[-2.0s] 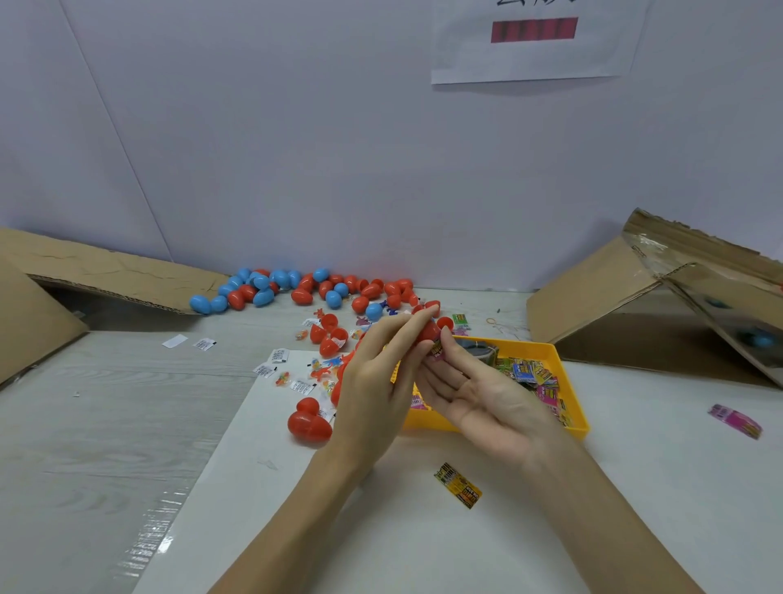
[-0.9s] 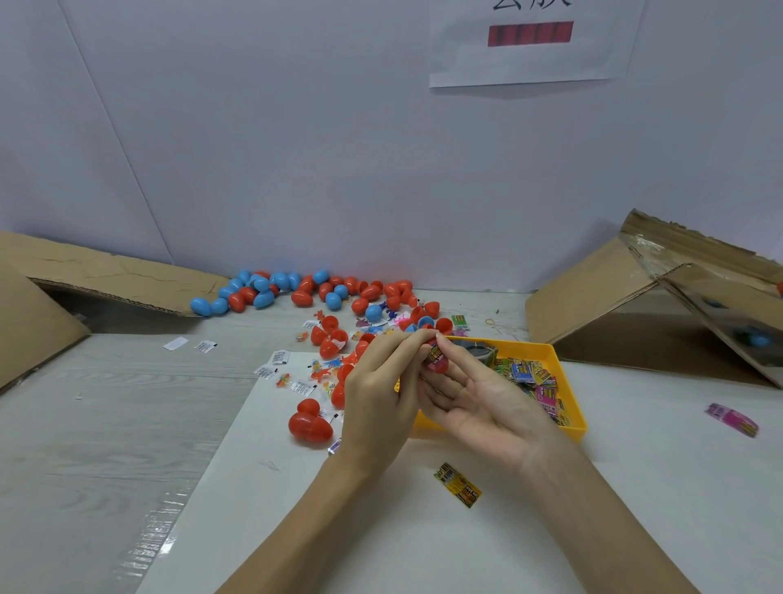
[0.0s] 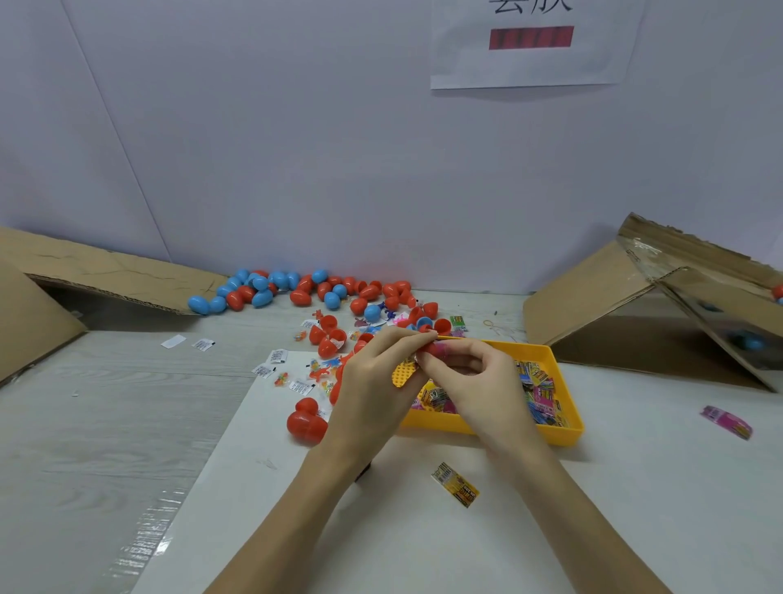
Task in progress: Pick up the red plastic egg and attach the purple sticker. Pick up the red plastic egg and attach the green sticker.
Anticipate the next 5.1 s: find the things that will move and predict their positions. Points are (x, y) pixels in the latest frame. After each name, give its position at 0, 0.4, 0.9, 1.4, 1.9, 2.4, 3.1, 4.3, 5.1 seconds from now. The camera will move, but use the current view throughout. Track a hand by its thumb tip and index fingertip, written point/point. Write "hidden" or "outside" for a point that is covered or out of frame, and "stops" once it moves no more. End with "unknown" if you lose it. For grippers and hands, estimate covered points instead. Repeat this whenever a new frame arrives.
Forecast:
red plastic egg: (432, 350) (433, 353) (437, 354) (454, 335) hidden hidden hidden hidden hidden
red plastic egg: (358, 306) (358, 306) (358, 306) (358, 306) (358, 306) (358, 306) hidden (438, 346) (395, 327)
left hand: (426, 365)/(427, 328) (427, 369)/(428, 333) (431, 372)/(435, 336) (442, 371)/(423, 326) (427, 373)/(416, 358) (423, 338)/(406, 329) (362, 303)/(361, 309) (434, 353)/(435, 330) (395, 332)/(390, 312)
right hand: (420, 351)/(431, 341) (421, 357)/(439, 342) (426, 357)/(440, 346) (451, 334)/(444, 334) (510, 312)/(493, 308) (469, 340)/(452, 337) (465, 342)/(451, 336) (459, 330)/(442, 351) (440, 374)/(432, 360)

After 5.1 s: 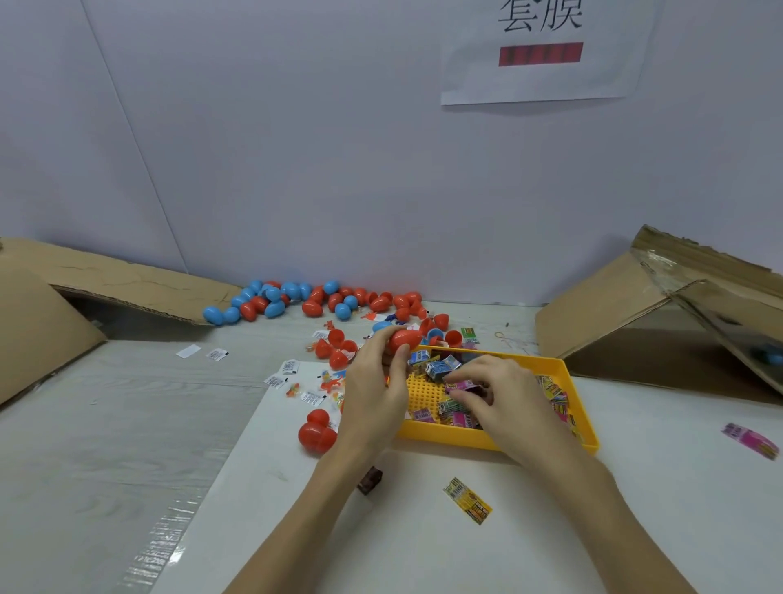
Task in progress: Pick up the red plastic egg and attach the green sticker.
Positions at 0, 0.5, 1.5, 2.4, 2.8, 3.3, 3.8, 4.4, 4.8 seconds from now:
red plastic egg: (406, 339) (419, 347) (406, 367) (444, 365) (448, 367) (440, 362) (445, 351) (443, 347) (449, 357)
green sticker sleeve: hidden (468, 377) (448, 371) (468, 365) (465, 365) (455, 351) (461, 347) (453, 355) (451, 365)
left hand: (406, 345)/(402, 324) (423, 350)/(417, 327) (432, 356)/(433, 359) (447, 375)/(446, 345) (448, 376)/(449, 340) (445, 363)/(440, 341) (455, 366)/(444, 324) (442, 358)/(441, 320) (434, 356)/(443, 329)
right hand: (452, 387)/(444, 373) (476, 370)/(471, 373) (430, 381)/(446, 341) (478, 347)/(468, 365) (473, 350)/(464, 356) (457, 358)/(460, 339) (464, 356)/(461, 340) (456, 352)/(441, 350) (455, 350)/(439, 351)

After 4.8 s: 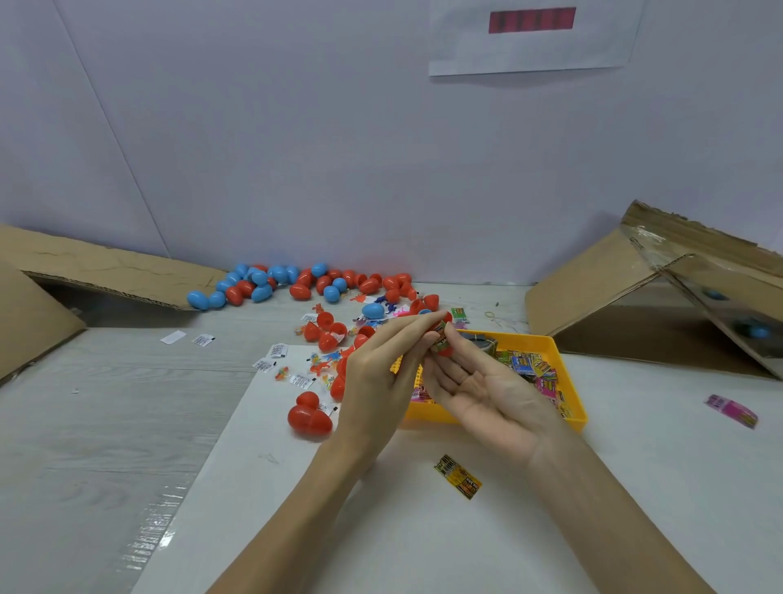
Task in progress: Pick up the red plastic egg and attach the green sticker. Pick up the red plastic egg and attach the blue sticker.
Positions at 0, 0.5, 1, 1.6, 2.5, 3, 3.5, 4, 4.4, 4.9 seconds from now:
red plastic egg: (438, 336) (428, 345) (688, 229) hidden hidden hidden hidden hidden hidden hidden
red plastic egg: hidden hidden hidden hidden (394, 317) (424, 350) (429, 343) (430, 346) (419, 344) (419, 350)
left hand: (423, 335)/(432, 308) (432, 357)/(437, 326) (416, 360)/(415, 341) (375, 287)/(362, 287) (415, 321)/(407, 298) (416, 338)/(421, 336) (430, 356)/(435, 320) (432, 346)/(433, 329) (408, 337)/(423, 328) (416, 344)/(425, 334)
right hand: (444, 329)/(428, 330) (442, 346)/(430, 333) (634, 233)/(585, 225) (472, 324)/(447, 329) (468, 327)/(446, 330) (431, 356)/(425, 330) (445, 339)/(438, 326) (442, 343)/(437, 337) (457, 334)/(454, 324) (513, 355)/(513, 351)

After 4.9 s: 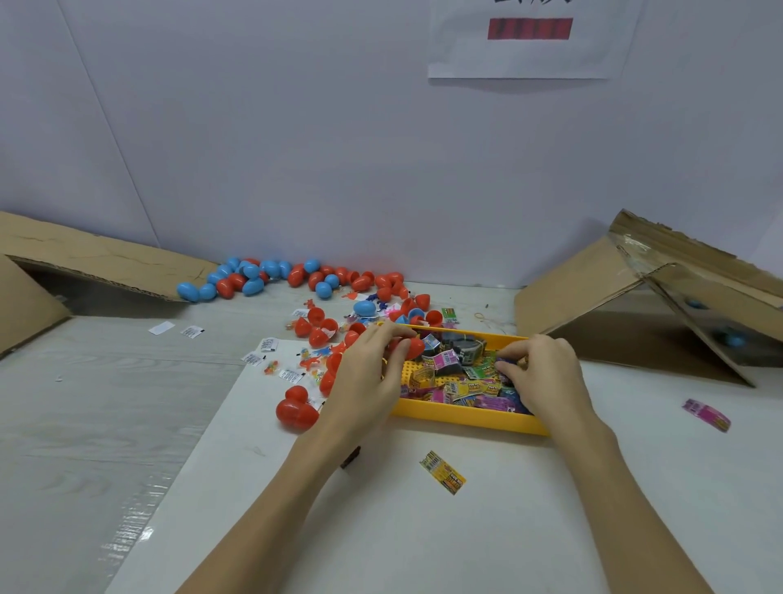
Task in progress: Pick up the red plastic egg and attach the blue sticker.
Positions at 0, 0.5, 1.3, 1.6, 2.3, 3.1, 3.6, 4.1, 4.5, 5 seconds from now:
red plastic egg: (409, 348) (408, 347) (402, 349) (401, 348) (421, 339) (419, 346) (418, 339) (421, 329) stops
blue sticker sleeve: hidden (463, 346) (434, 347) (421, 328) (448, 343) (436, 344) (429, 333) (437, 328) (437, 341) (432, 341)
left hand: (406, 342)/(415, 332) (407, 352)/(424, 341) (426, 349)/(426, 349) (425, 343)/(424, 339) (423, 347)/(415, 321) (424, 349)/(424, 326) (416, 341)/(419, 320) (428, 346)/(421, 303) (426, 349)/(422, 299) (417, 341)/(422, 301)
right hand: (500, 356)/(501, 352) (466, 351)/(457, 338) (438, 348)/(439, 316) (434, 341)/(430, 331) (454, 331)/(446, 346) (444, 336)/(438, 346) (437, 341)/(436, 321) (435, 338)/(437, 323) (440, 328)/(426, 330) (434, 326)/(418, 329)

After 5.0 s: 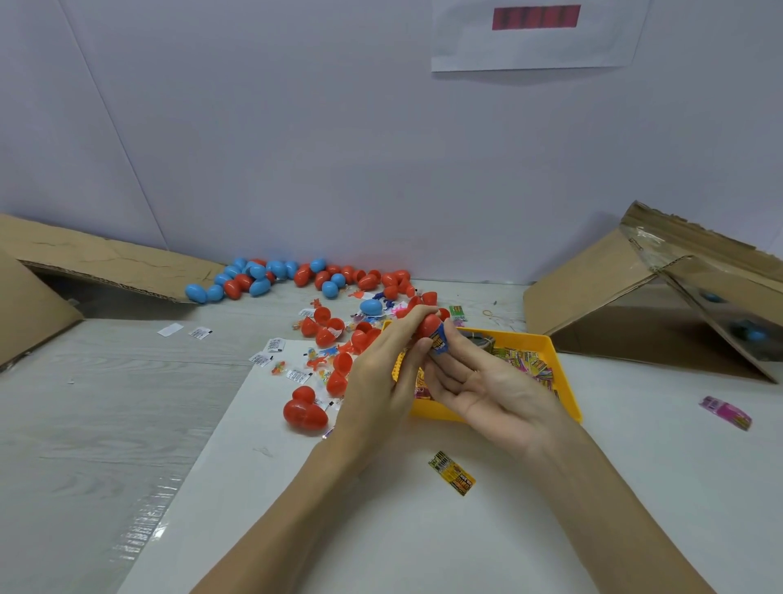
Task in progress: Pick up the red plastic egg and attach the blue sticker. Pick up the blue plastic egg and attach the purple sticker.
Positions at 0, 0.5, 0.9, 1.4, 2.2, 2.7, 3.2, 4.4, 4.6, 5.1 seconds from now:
red plastic egg: (429, 327) (432, 328) (436, 330) (425, 328) (457, 323) hidden hidden hidden hidden hidden
blue sticker sleeve: (439, 339) (439, 339) (441, 341) (431, 331) (458, 335) hidden hidden hidden hidden hidden
blue plastic egg: (371, 307) (371, 307) (371, 307) (371, 307) (371, 307) (371, 307) (381, 301) (456, 342) stops
left hand: (423, 340)/(428, 299) (422, 341)/(428, 302) (429, 342)/(436, 306) (416, 332)/(420, 311) (414, 349)/(424, 320) (426, 363)/(417, 325) (394, 293)/(387, 287) (461, 349)/(455, 326) (452, 347)/(450, 325) (448, 348)/(450, 327)
right hand: (440, 324)/(425, 328) (441, 323)/(424, 329) (448, 322)/(432, 321) (451, 325)/(441, 313) (466, 331)/(456, 325) (521, 307)/(499, 311) (491, 332)/(470, 336) (471, 338)/(459, 324) (468, 337)/(460, 337) (466, 340)/(459, 331)

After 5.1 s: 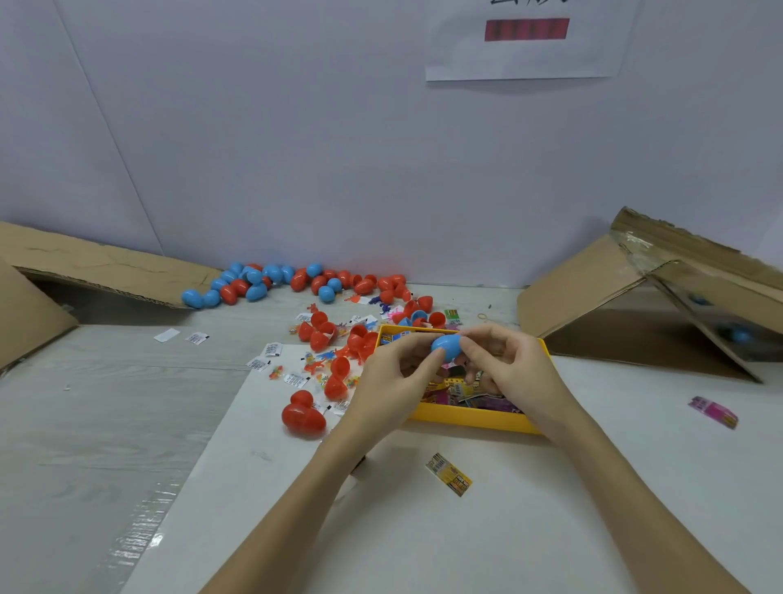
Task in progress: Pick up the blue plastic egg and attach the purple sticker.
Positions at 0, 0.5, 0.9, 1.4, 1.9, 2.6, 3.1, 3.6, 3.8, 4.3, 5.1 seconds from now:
blue plastic egg: (447, 347) (442, 350) (420, 338) (426, 345) (428, 347) (432, 340) (418, 352) (409, 343) (429, 340) (431, 339) (438, 339)
purple sticker sleeve: hidden hidden hidden (510, 362) (504, 345) (472, 346) (445, 354) (439, 352) (456, 340) (455, 342) (451, 332)
left hand: (444, 351)/(446, 331) (446, 356)/(441, 331) (422, 339)/(421, 325) (427, 347)/(424, 329) (431, 349)/(430, 329) (434, 344)/(447, 326) (439, 357)/(442, 352) (435, 358)/(435, 351) (431, 348)/(442, 317) (438, 343)/(428, 318) (446, 347)/(437, 321)
right hand: (462, 343)/(454, 335) (462, 339)/(453, 338) (534, 348)/(530, 345) (501, 363)/(507, 359) (496, 346)/(498, 329) (472, 343)/(469, 344) (450, 353)/(450, 337) (442, 359)/(445, 361) (466, 335)/(459, 346) (463, 338)/(457, 344) (459, 337)/(459, 327)

